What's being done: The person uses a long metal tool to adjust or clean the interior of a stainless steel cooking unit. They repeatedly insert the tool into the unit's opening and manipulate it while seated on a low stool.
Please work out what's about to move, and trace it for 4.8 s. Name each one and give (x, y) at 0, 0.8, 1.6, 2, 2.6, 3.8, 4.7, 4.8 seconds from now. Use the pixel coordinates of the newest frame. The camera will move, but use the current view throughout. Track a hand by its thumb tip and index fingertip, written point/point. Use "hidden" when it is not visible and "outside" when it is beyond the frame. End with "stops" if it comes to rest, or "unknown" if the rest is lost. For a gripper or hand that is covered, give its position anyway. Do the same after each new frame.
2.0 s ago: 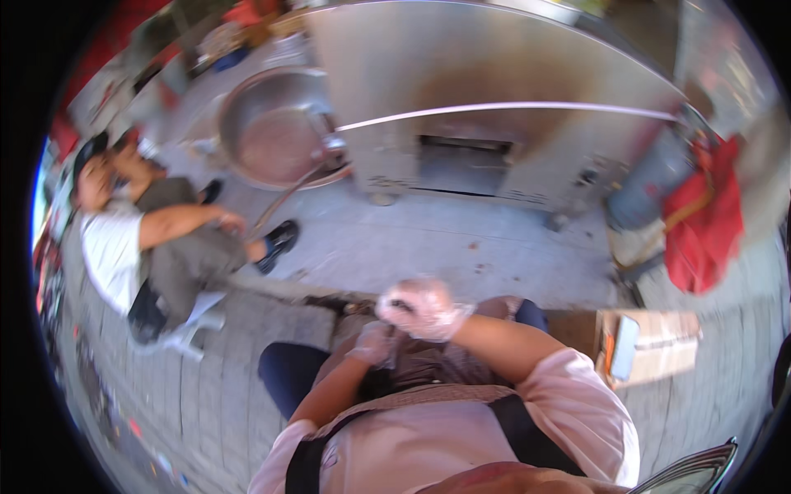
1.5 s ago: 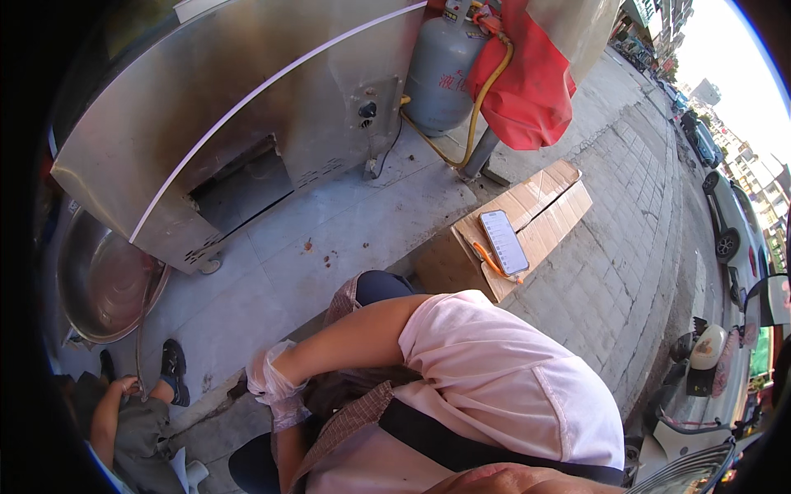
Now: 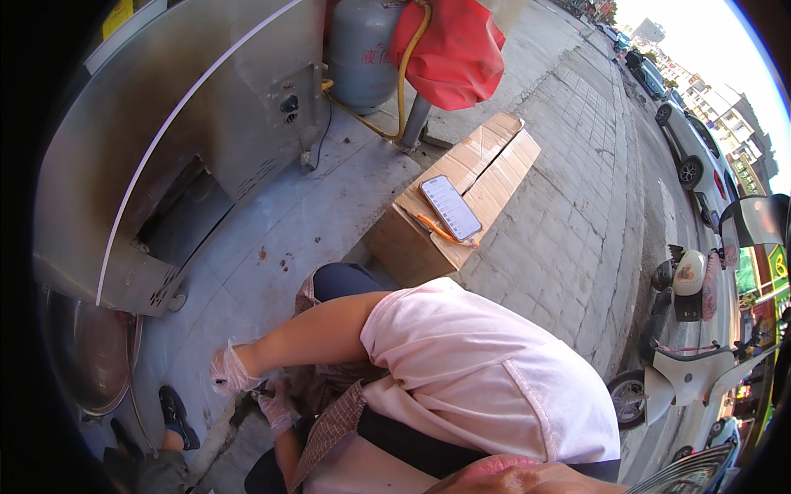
thin metal tool with dark handle: (251, 388) (250, 389) (244, 366) (257, 359) (254, 359) (237, 359) (245, 369) (245, 365)
left hand: (279, 377)/(280, 377) (268, 368)/(269, 366) (276, 370)/(281, 370) (293, 376)/(294, 387) (287, 373)/(296, 389) (292, 376)/(290, 379) (281, 377)/(274, 372) (282, 377)/(277, 370)
right hand: (228, 391)/(228, 382) (244, 374)/(236, 375) (214, 360)/(219, 349) (232, 358)/(238, 344) (223, 354)/(229, 348) (215, 350)/(218, 339) (212, 365)/(212, 356) (211, 359)/(211, 351)

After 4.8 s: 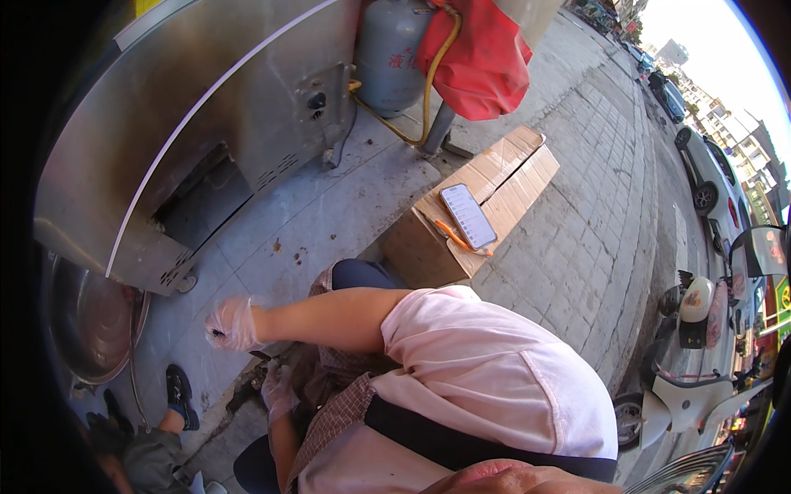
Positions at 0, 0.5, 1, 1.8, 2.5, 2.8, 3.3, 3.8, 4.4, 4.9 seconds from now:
thin metal tool with dark handle: (250, 352) (246, 347) (247, 350) (244, 345) (264, 339) (249, 340) (262, 327) (262, 329) (266, 335) (265, 336)
right hand: (218, 343)/(219, 334) (212, 338)/(218, 329) (215, 344)/(219, 334) (232, 338)/(237, 331) (238, 336)/(246, 326) (237, 328)/(244, 319) (238, 332)/(244, 322) (238, 333)/(242, 325) stops

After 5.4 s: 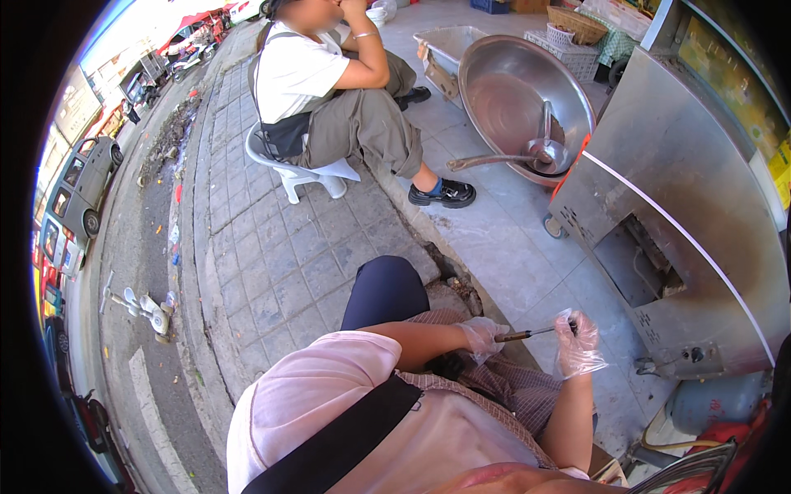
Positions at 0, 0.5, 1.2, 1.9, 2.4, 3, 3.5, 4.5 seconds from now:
right hand: (556, 317)/(561, 328) (550, 322)/(554, 325) (547, 322)/(550, 323) (544, 322)/(549, 324) (542, 323)/(548, 325) (539, 324)/(547, 325) (535, 325)/(543, 327) (546, 323)/(551, 327)

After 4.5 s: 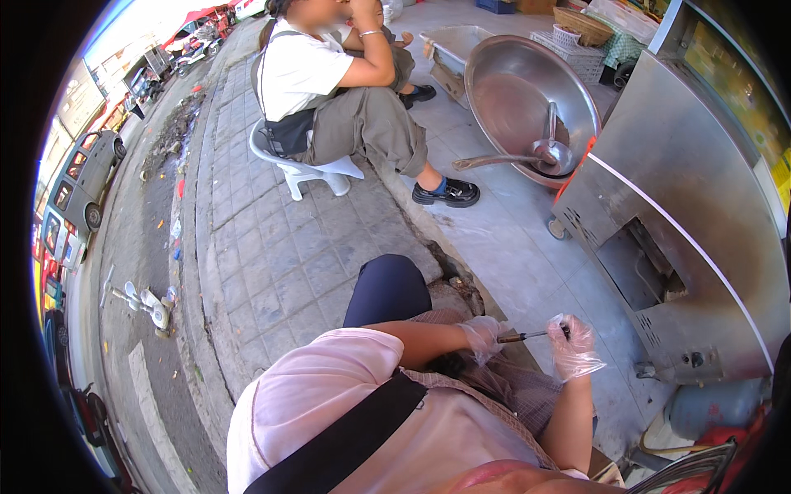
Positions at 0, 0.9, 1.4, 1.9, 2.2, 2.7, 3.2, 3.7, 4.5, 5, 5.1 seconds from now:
thin metal tool with dark handle: (529, 336) (546, 330) (513, 334) (505, 313) (503, 312) (512, 323) (524, 334) (527, 334) (545, 331) (543, 330) (527, 332)
left hand: (504, 348)/(510, 325) (505, 344)/(506, 333) (499, 344)/(500, 328) (486, 333)/(489, 324) (485, 333)/(487, 321) (494, 341)/(495, 330) (501, 349)/(506, 332) stops
right hand: (549, 325)/(553, 329) (556, 325)/(564, 326) (536, 317)/(542, 320) (529, 301)/(534, 300) (532, 297)/(535, 296) (541, 305)/(544, 304) (548, 320)/(550, 318) stops

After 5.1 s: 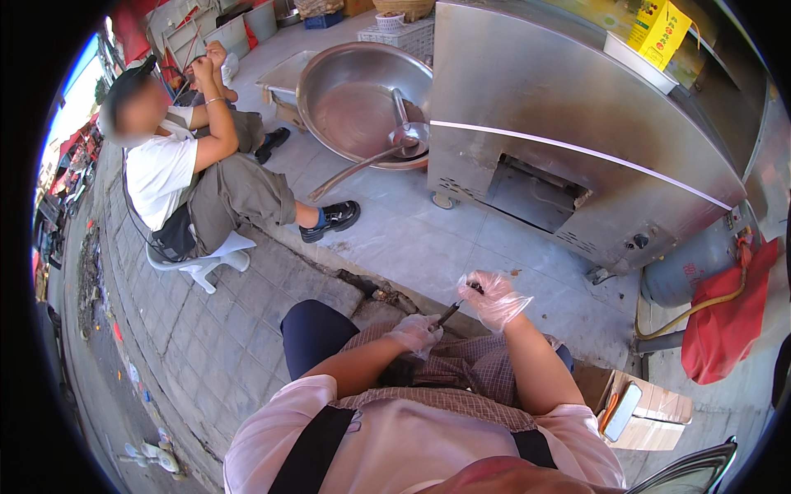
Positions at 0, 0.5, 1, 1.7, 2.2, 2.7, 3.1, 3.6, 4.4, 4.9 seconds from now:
thin metal tool with dark handle: (455, 308) (458, 309) (456, 310) (457, 309) (457, 308) (460, 308) (441, 311) (438, 308) stops
left hand: (442, 334)/(439, 315) (446, 332)/(444, 314) (446, 333)/(446, 313) (446, 333)/(444, 321) (446, 333)/(444, 319) (446, 332)/(445, 315) (437, 332)/(431, 322) (430, 331)/(427, 319) stops
right hand: (460, 289)/(463, 286) (463, 291)/(467, 291) (463, 291)/(464, 290) (464, 289)/(466, 288) (464, 289)/(467, 287) (463, 289)/(467, 287) (447, 287)/(452, 282) stops

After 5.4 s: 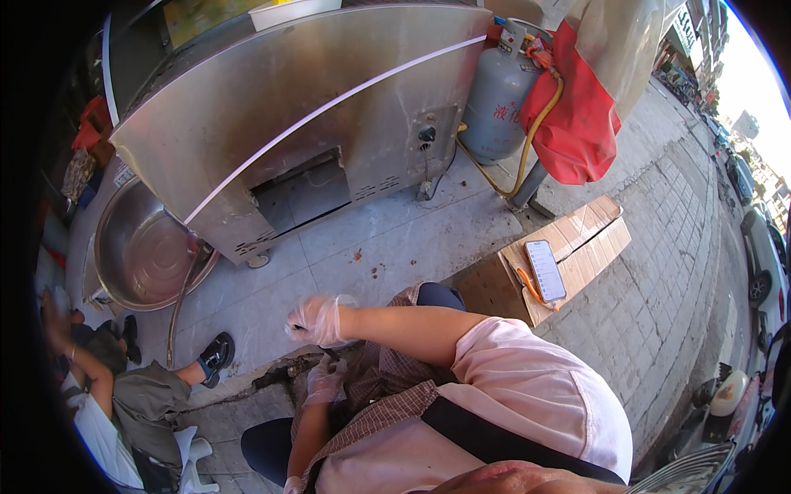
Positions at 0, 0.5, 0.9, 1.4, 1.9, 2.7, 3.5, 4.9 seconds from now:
left hand: (340, 365)/(334, 358) (341, 365)/(331, 357) (348, 364)/(337, 356) (347, 357)/(342, 349) (210, 393)/(161, 388) (257, 390)/(218, 347) (349, 389)/(335, 357) (349, 379)/(321, 357)
right hand: (293, 337)/(296, 328) (293, 336)/(296, 327) (305, 333)/(309, 326) (311, 324)/(320, 321) (310, 318)/(318, 314) (309, 323)/(314, 319) (309, 323)/(316, 320) (312, 330)/(317, 324)

